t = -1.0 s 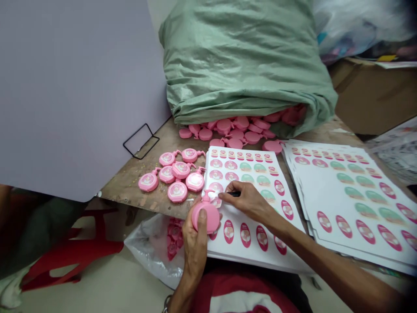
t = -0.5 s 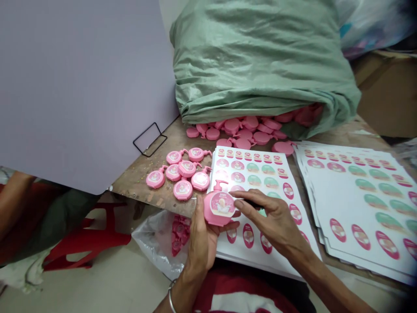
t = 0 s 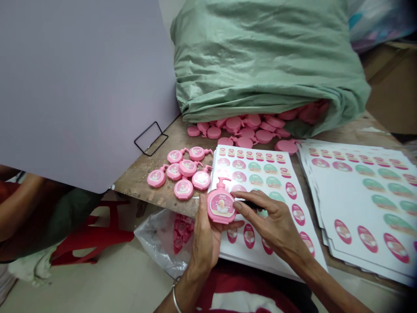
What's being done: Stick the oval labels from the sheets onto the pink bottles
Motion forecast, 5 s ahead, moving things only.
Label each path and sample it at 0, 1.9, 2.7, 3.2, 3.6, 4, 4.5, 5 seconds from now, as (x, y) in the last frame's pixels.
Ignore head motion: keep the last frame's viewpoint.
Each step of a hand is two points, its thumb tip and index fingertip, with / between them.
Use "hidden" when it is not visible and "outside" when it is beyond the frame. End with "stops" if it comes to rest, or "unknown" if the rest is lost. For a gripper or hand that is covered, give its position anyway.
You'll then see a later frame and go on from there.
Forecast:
pink pump bottle: (222, 207) (223, 206) (224, 203) (171, 177) (175, 168) (164, 165) stops
pink pump bottle: (263, 136) (263, 136) (263, 136) (263, 136) (251, 159) (235, 188) (223, 195) (224, 194)
black tweezers: (251, 204) (253, 204) (252, 187) (276, 138) (261, 157) (243, 179) (258, 188) (259, 190)
pink oval label: (222, 205) (224, 205) (225, 202) (173, 177) (168, 169) (164, 163) stops
right hand: (235, 204)/(231, 195) (237, 203)/(232, 193) (223, 205)/(248, 167) (265, 143)/(272, 139) unknown

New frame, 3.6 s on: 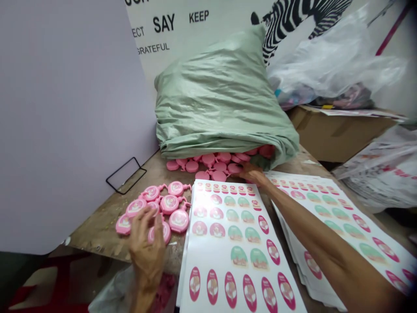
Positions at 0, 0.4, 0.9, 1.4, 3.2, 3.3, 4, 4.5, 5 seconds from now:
pink pump bottle: (149, 211) (137, 208) stops
pink pump bottle: (225, 195) (211, 231) (200, 240) (201, 239) hidden hidden hidden (209, 239) (142, 202)
black tweezers: (233, 193) (217, 220) (234, 225) (235, 227) (229, 235) (229, 235) (229, 235) (222, 217) (229, 208)
pink oval label: (217, 230) (217, 230) (217, 230) (217, 230) (206, 240) (206, 240) (207, 240) (210, 237) (164, 214)
left hand: (159, 216)/(158, 208) (213, 224)/(218, 223) (210, 232)/(202, 226) (209, 228)/(205, 223) unknown

